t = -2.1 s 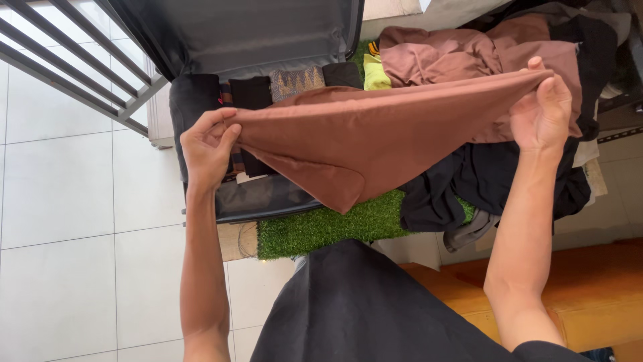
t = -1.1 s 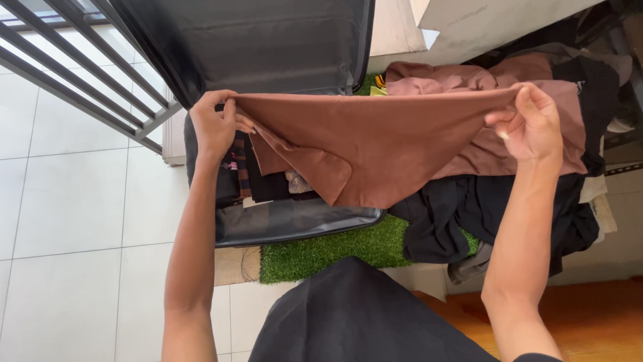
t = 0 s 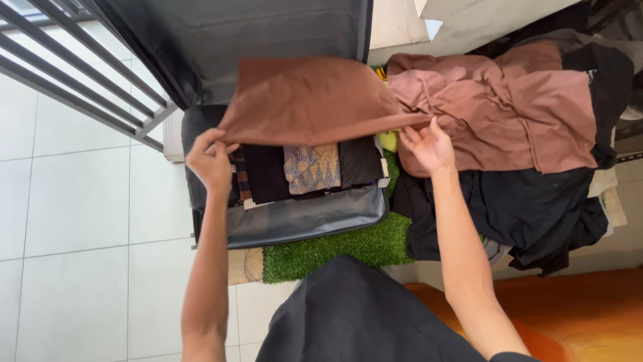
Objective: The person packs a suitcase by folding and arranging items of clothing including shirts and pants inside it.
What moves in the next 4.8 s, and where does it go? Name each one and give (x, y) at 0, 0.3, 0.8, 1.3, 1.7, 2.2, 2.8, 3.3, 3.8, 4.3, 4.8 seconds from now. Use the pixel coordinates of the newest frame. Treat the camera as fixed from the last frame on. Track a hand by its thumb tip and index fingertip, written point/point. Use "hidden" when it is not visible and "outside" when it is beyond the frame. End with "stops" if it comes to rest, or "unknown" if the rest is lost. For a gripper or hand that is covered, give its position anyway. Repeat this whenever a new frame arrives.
brown cloth: (311, 103) (317, 109) (319, 141) (328, 165) (325, 161) (326, 159) (331, 151) (337, 150) (332, 151) (349, 148) (349, 144)
left hand: (221, 136)/(223, 129) (238, 149)/(234, 139) (229, 197)/(228, 191) (254, 249)/(246, 233) (262, 211)/(268, 213) (257, 189)/(260, 175) (288, 195)/(295, 167) (309, 200)/(318, 179) (311, 187)/(308, 177) (312, 134)/(302, 127) (288, 135)/(286, 121)
right hand: (436, 117)/(423, 117) (435, 131)/(424, 130) (456, 178)/(447, 172) (447, 223)/(438, 217) (433, 206)/(437, 200) (421, 196)/(426, 188) (305, 125)/(301, 113) (306, 160)/(289, 118) (337, 132)/(335, 128) (324, 146)/(319, 156) (302, 142)/(304, 135)

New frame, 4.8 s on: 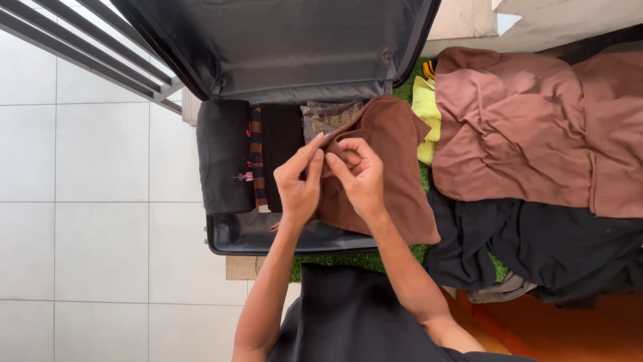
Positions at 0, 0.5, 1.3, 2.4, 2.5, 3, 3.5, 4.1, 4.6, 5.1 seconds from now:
brown cloth: (387, 169) (388, 171) (345, 176) (346, 161) (347, 163) (341, 174) (335, 173) stops
left hand: (318, 151)/(317, 134) (319, 160)/(324, 143) (285, 146)/(286, 130) (261, 122)/(267, 115) (260, 123)/(264, 116) (241, 140)/(243, 131) (232, 155)/(227, 144) (242, 152)/(234, 152) (228, 158)/(227, 154) (238, 156)/(232, 151)
right hand: (333, 157)/(336, 149) (331, 167)/(328, 155) (366, 133)/(371, 121) (390, 123)/(399, 112) (409, 126)/(416, 114) (458, 143)/(461, 137) (426, 112)/(423, 107) (416, 103)/(411, 104) (429, 107)/(425, 104) (432, 114)/(430, 106)

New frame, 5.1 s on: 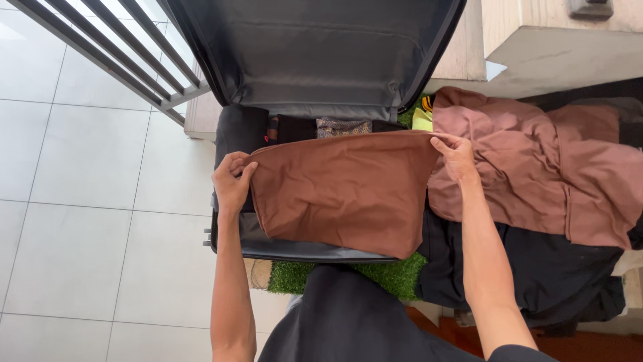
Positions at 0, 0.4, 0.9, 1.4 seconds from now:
brown cloth: (342, 191) (347, 190) (375, 181) (393, 115)
left hand: (253, 163)/(247, 157) (244, 160)/(239, 156) (235, 136)/(233, 123) (243, 39)/(252, 40)
right hand: (434, 140)/(432, 133) (468, 146)/(466, 140) (539, 157)/(552, 131) (576, 73)/(582, 68)

